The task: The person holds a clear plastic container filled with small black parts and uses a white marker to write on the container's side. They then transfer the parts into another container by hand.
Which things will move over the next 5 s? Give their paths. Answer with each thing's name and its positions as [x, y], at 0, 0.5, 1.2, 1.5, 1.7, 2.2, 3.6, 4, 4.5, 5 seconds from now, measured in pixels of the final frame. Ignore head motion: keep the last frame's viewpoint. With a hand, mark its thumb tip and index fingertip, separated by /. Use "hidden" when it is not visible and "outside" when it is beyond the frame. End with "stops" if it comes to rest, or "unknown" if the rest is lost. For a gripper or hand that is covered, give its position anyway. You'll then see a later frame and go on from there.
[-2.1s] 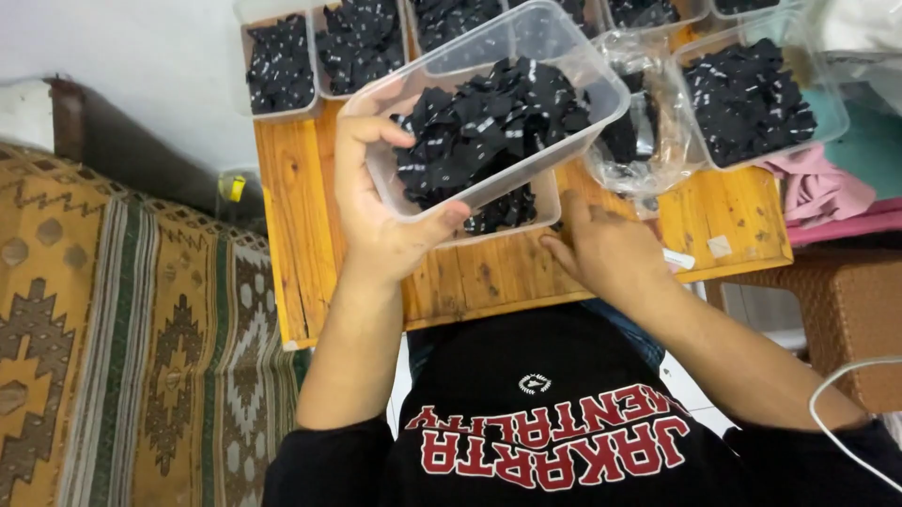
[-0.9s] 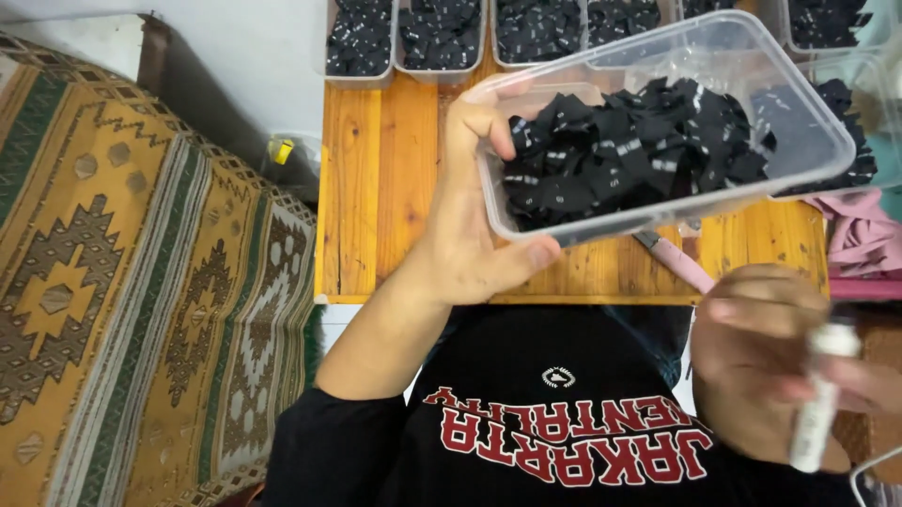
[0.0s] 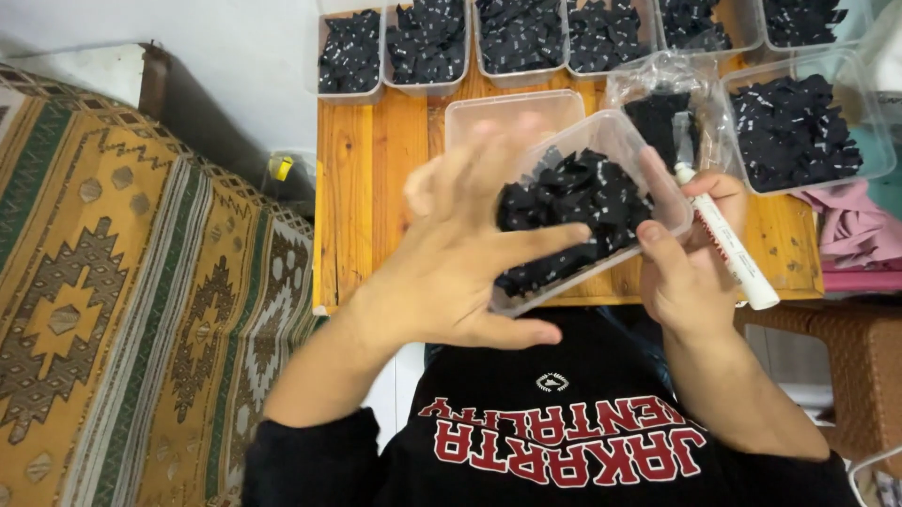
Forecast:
clear plastic container full of black labels: [585, 211] [590, 236] [595, 230] [594, 205] [611, 188] [632, 175] [573, 179] [576, 178] [562, 160] [468, 121]
white permanent marker: [724, 235] [730, 252] [743, 247] [763, 242] [770, 239] [797, 252] [694, 230] [689, 227] [718, 251] [565, 225]
clear plastic container with few black labels: [516, 141] [516, 141] [516, 141] [516, 141] [516, 141] [516, 141] [516, 141] [516, 141] [516, 141] [487, 184]
left hand: [558, 340]/[590, 238] [568, 287]/[587, 235] [568, 315]/[595, 217] [559, 329]/[529, 184] [544, 296]/[520, 184] [531, 315]/[515, 195] [529, 252]/[483, 182] [520, 266]/[504, 179] [508, 240]/[481, 178] [432, 217]/[390, 154]
right hand: [647, 225]/[692, 199] [659, 245]/[697, 209] [679, 239]/[709, 201] [708, 234]/[734, 202] [750, 255]/[755, 179] [739, 224]/[804, 184] [632, 223]/[687, 161] [635, 219]/[686, 173] [704, 234]/[721, 197] [530, 216]/[528, 203]

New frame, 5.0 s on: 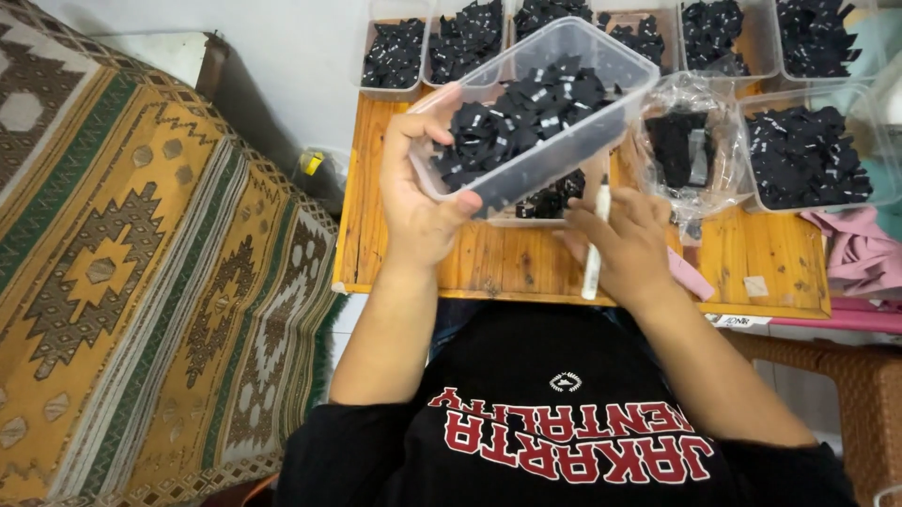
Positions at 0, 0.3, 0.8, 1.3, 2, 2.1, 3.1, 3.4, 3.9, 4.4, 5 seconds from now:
clear plastic container full of black labels: [533, 120] [520, 124] [531, 145] [616, 183] [622, 180] [624, 179] [619, 175] [598, 188] [585, 210] [589, 200] [595, 199]
white permanent marker: [598, 239] [593, 215] [631, 229] [644, 336] [656, 344] [655, 346] [645, 334] [612, 321] [600, 326] [609, 317] [608, 323]
clear plastic container with few black labels: [538, 183] [544, 169] [546, 122] stops
left hand: [490, 203]/[452, 145] [468, 197]/[428, 142] [466, 204]/[447, 162] [522, 247]/[511, 199] [529, 247]/[510, 206] [525, 248]/[504, 206] [530, 242]/[507, 203] [526, 248]/[506, 211] [536, 264]/[507, 221] [535, 244]/[508, 215] [533, 245]/[507, 214]
right hand: [565, 227]/[565, 213] [575, 206]/[568, 192] [586, 208]/[598, 192] [599, 317]/[595, 289] [576, 289]/[596, 269] [579, 288]/[600, 268] [585, 284]/[600, 262] [566, 286]/[573, 266] [558, 298]/[568, 282] [562, 277]/[573, 262] [564, 281]/[575, 266]

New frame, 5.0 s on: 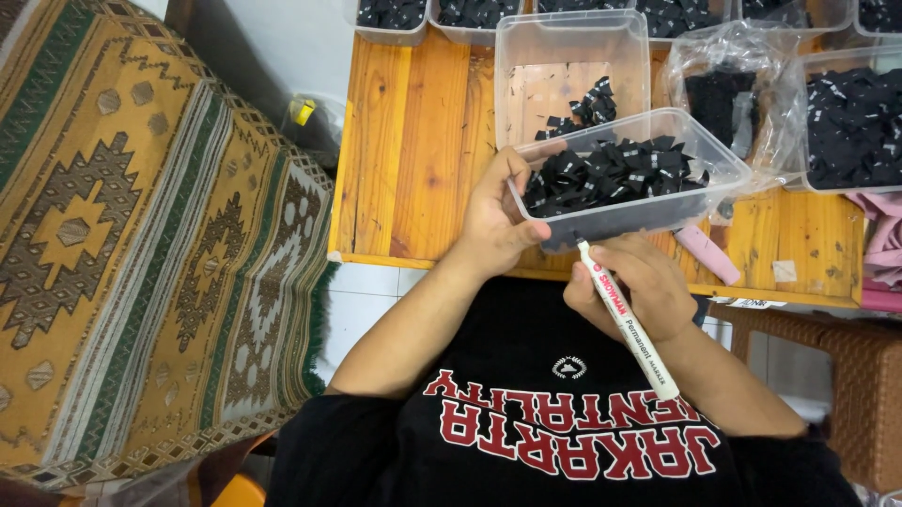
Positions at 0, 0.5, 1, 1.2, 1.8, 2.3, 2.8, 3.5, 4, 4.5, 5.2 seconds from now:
white permanent marker: [626, 317] [623, 312] [619, 320] [620, 320] [618, 318] [619, 325] [624, 319] [637, 321] [640, 323] [638, 324] [646, 332]
left hand: [549, 230]/[518, 189] [548, 228]/[518, 190] [549, 231]/[519, 190] [548, 235]/[520, 192] [552, 238]/[521, 194] [548, 239]/[519, 192] [554, 244]/[523, 195] stops

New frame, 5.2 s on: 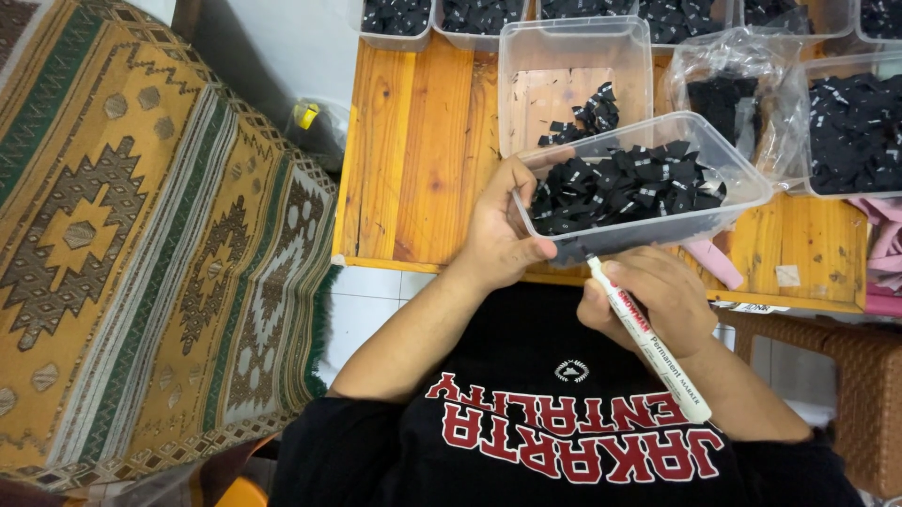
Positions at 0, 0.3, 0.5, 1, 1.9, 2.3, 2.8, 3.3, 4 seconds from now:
white permanent marker: [645, 337] [645, 330] [646, 330] [660, 337] [648, 327] [643, 324] [646, 330] [645, 323] [644, 312]
left hand: [554, 252]/[525, 200] [557, 255]/[526, 201] [557, 255]/[525, 201] [553, 250]/[521, 198] [549, 252]/[518, 202] [549, 253]/[518, 202] [552, 258]/[519, 203] [553, 261]/[518, 205] [542, 236]/[519, 193]
right hand: [585, 284]/[606, 264] [589, 281]/[611, 261] [591, 277]/[611, 259] [611, 287]/[634, 270] [595, 276]/[619, 256] [592, 273]/[612, 254] [591, 275]/[611, 257] [595, 271]/[614, 255] [590, 258]/[608, 246]

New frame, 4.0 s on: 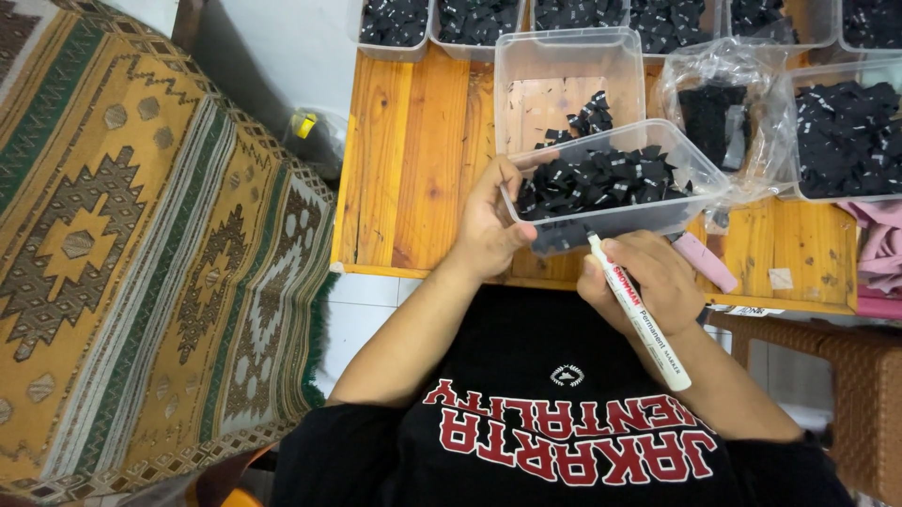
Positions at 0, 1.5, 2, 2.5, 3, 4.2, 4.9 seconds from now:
white permanent marker: [637, 310] [623, 315] [643, 326] [652, 314] [650, 314] [653, 317] [659, 318]
right hand: [584, 258]/[601, 246] [571, 269]/[586, 252] [586, 275]/[606, 258] [596, 260]/[619, 247] [597, 261]/[618, 249] [598, 265]/[619, 251] [606, 264]/[626, 252]

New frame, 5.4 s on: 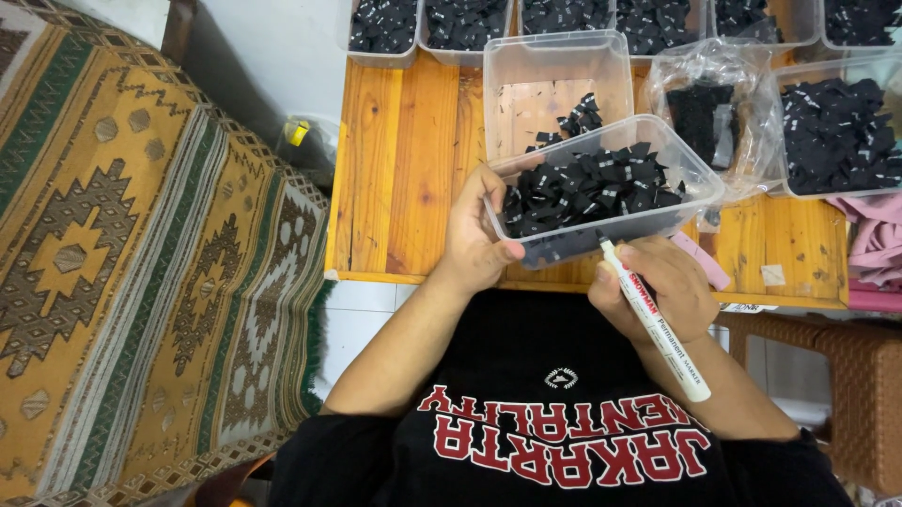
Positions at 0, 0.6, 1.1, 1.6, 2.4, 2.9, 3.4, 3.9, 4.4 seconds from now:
white permanent marker: [653, 318] [659, 311] [655, 309] [664, 312] [667, 313] [671, 316] [677, 315] [679, 313] [644, 315]
left hand: [524, 259]/[496, 207] [513, 241]/[486, 204] [523, 256]/[497, 204] [524, 255]/[496, 203] [522, 259]/[492, 206] [518, 257]/[489, 205] [519, 260]/[491, 206] [520, 260]/[487, 204] [519, 230]/[489, 191]
right hand: [601, 266]/[623, 252] [603, 259]/[626, 248] [600, 255]/[621, 244] [611, 260]/[633, 247] [612, 258]/[635, 248] [609, 262]/[632, 251] [624, 260]/[646, 249] [623, 260]/[645, 249] [582, 271]/[606, 261]

